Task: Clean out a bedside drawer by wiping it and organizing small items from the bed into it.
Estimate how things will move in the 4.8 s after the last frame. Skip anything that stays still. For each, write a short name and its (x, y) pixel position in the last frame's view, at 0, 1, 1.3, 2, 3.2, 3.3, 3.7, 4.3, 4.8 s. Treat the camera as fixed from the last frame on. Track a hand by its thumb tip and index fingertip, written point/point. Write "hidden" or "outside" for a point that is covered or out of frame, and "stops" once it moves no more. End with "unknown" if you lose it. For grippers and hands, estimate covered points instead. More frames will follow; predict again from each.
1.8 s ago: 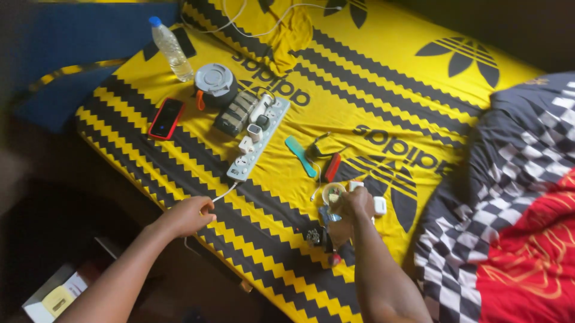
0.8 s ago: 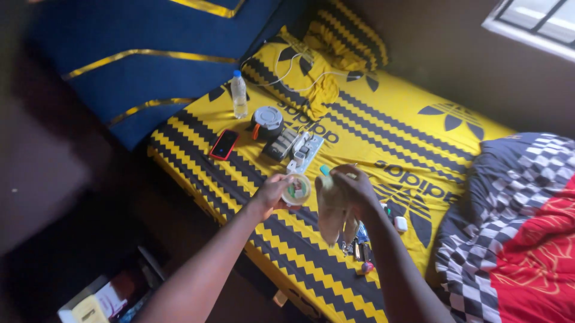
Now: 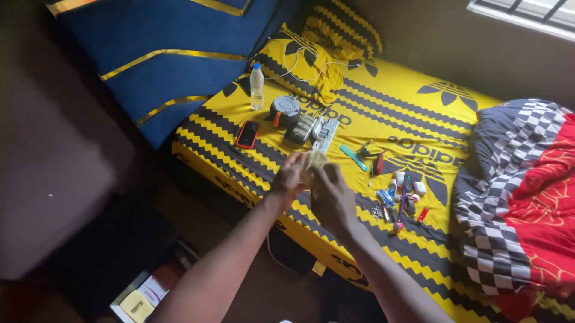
beige wiping cloth: (314, 166) (321, 217) (306, 219) (250, 228) (218, 256) (217, 255) (228, 227) (335, 196) (446, 214)
small round plastic tub: (307, 167) (273, 173) (257, 192) (160, 252) (192, 291) (183, 290) stops
left hand: (302, 154)/(311, 155) (267, 166)/(274, 170) (245, 178)/(253, 176) (141, 255)/(146, 254) (180, 304)/(175, 312) (176, 305)/(173, 315) (137, 300)/(130, 301) (151, 198)/(133, 178) (243, 169)/(230, 142)
right hand: (316, 184)/(317, 168) (316, 197)/(308, 179) (298, 190)/(293, 179) (228, 209)/(225, 204) (206, 249)/(209, 247) (204, 243)/(207, 241) (217, 222)/(218, 218) (329, 175)/(330, 168) (445, 182)/(441, 173)

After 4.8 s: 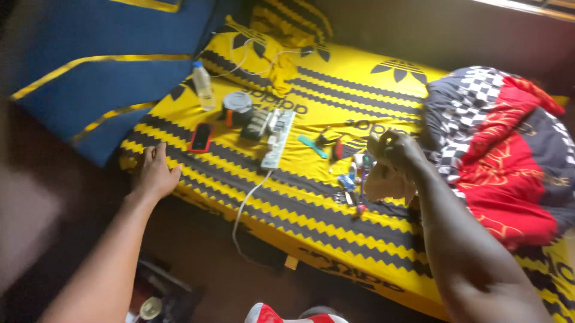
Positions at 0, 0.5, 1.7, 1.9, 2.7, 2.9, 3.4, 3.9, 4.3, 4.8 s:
beige wiping cloth: (386, 182) (407, 204) (377, 204) (372, 207) (368, 177) (361, 195) (274, 183) (282, 203) (344, 179) (341, 159)
black strap wristwatch: (366, 177) (366, 177) (366, 177) (368, 173) (344, 153) (323, 173) (259, 156) (276, 173) (293, 188) (288, 201)
left hand: (180, 168)/(162, 142) (258, 177)/(246, 158) (285, 193)/(278, 188) (278, 210)/(270, 207) (344, 151)/(345, 158) (332, 152)/(335, 155) (259, 156)/(274, 153) (267, 168)/(279, 159) (303, 171)/(312, 164) (291, 180)/(303, 179)
right hand: (381, 151)/(377, 143) (396, 168)/(403, 175) (372, 185)/(368, 178) (366, 187)/(367, 179) (359, 155)/(358, 141) (348, 165)/(345, 140) (272, 171)/(277, 154) (276, 172)/(278, 158) (329, 145)/(335, 134) (325, 164)/(324, 161)

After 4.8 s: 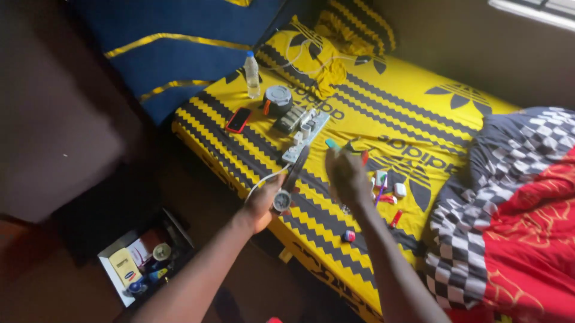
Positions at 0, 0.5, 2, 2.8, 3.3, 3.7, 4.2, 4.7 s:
beige wiping cloth: (333, 170) (264, 196) (99, 215) (163, 220) (185, 225) (195, 212) (241, 178) (324, 202)
black strap wristwatch: (283, 199) (270, 184) (115, 207) (158, 259) (181, 254) hidden hidden hidden
left hand: (279, 177)/(293, 180) (254, 183)/(275, 190) (107, 213)/(118, 221) (162, 265)/(156, 268) (184, 256)/(177, 255) (144, 271)/(142, 272) (77, 200)/(71, 191) (174, 152)/(169, 138)
right hand: (316, 171)/(316, 168) (259, 211)/(264, 200) (104, 211)/(104, 205) (166, 216)/(168, 212) (186, 221)/(187, 219) (195, 204)/(197, 202) (240, 167)/(244, 166) (333, 175)/(347, 179)

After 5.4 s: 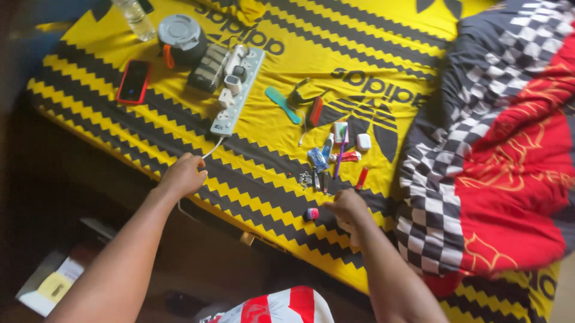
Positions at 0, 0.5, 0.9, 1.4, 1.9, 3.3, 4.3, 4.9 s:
beige wiping cloth: (349, 229) (307, 226) (244, 236) (177, 265) (163, 278) (47, 253) (99, 273) (85, 253)
small pink and blue jar: (312, 214) (279, 199) (240, 180) (189, 211) (177, 205) outside (90, 312) hidden
left hand: (203, 172)/(198, 165) (206, 175)/(202, 173) (233, 198)/(243, 177) (168, 236)/(174, 220) (157, 227)/(171, 209) outside (81, 311)/(74, 315) (21, 304)/(17, 303)
right hand: (325, 204)/(338, 203) (289, 192)/(290, 194) (237, 186)/(234, 179) (184, 212)/(188, 193) (161, 233)/(164, 221) (39, 256)/(34, 244) (89, 262)/(94, 250) (56, 231)/(64, 218)

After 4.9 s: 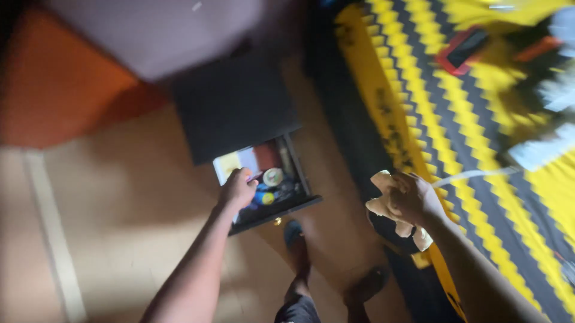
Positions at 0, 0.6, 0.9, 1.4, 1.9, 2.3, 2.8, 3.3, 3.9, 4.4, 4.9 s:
beige wiping cloth: (385, 202) outside outside outside outside outside outside outside outside (542, 300) (391, 208)
white earbud case: outside outside outside outside outside outside outside outside (534, 238) (530, 231) (318, 177)
metal nail clippers: (574, 278) (574, 278) (574, 278) (574, 278) (574, 278) (574, 278) (574, 278) outside outside (569, 262) (403, 156)
left hand: (256, 179)/(249, 175) (437, 115)/(439, 94) (551, 184)/(550, 163) (564, 220)/(552, 207) outside outside outside (549, 268)/(553, 265) (550, 251)/(546, 248) (566, 249)/(555, 238) (338, 180)/(340, 174)
right hand: (378, 165)/(379, 154) outside outside outside outside outside outside outside outside (568, 273)/(567, 274) (413, 180)/(419, 169)

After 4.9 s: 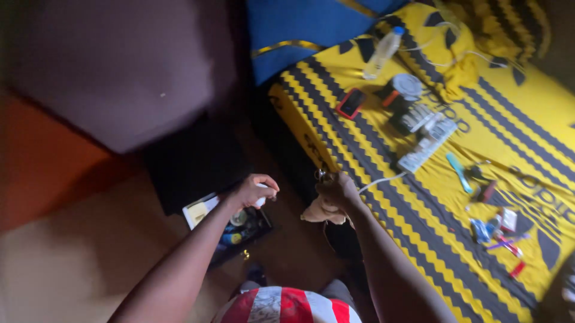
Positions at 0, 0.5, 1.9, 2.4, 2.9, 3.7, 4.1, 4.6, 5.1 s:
beige wiping cloth: (319, 212) (273, 213) (270, 235) (284, 228) (325, 210) (454, 263) (507, 268) (495, 245) (490, 244)
white earbud case: (261, 196) hidden hidden (230, 243) (230, 243) hidden hidden hidden hidden
metal nail clippers: (321, 175) (263, 187) hidden hidden hidden hidden hidden hidden hidden
teal comb: (459, 172) (459, 172) (459, 172) (459, 172) (459, 172) (459, 172) (459, 172) (460, 165) (442, 164)
left hand: (274, 194)/(276, 190) (225, 216)/(222, 213) (228, 249)/(221, 243) (217, 241)/(213, 236) (212, 191)/(204, 173) (389, 193)/(386, 182) (439, 199)/(435, 193) (468, 184)/(453, 178) (446, 179)/(435, 179)
right hand: (328, 188)/(331, 181) (272, 200)/(261, 196) (255, 222)/(257, 221) (281, 223)/(279, 217) (330, 201)/(333, 200) (469, 240)/(466, 242) (509, 237)/(509, 241) (496, 204)/(505, 209) (490, 205)/(499, 209)

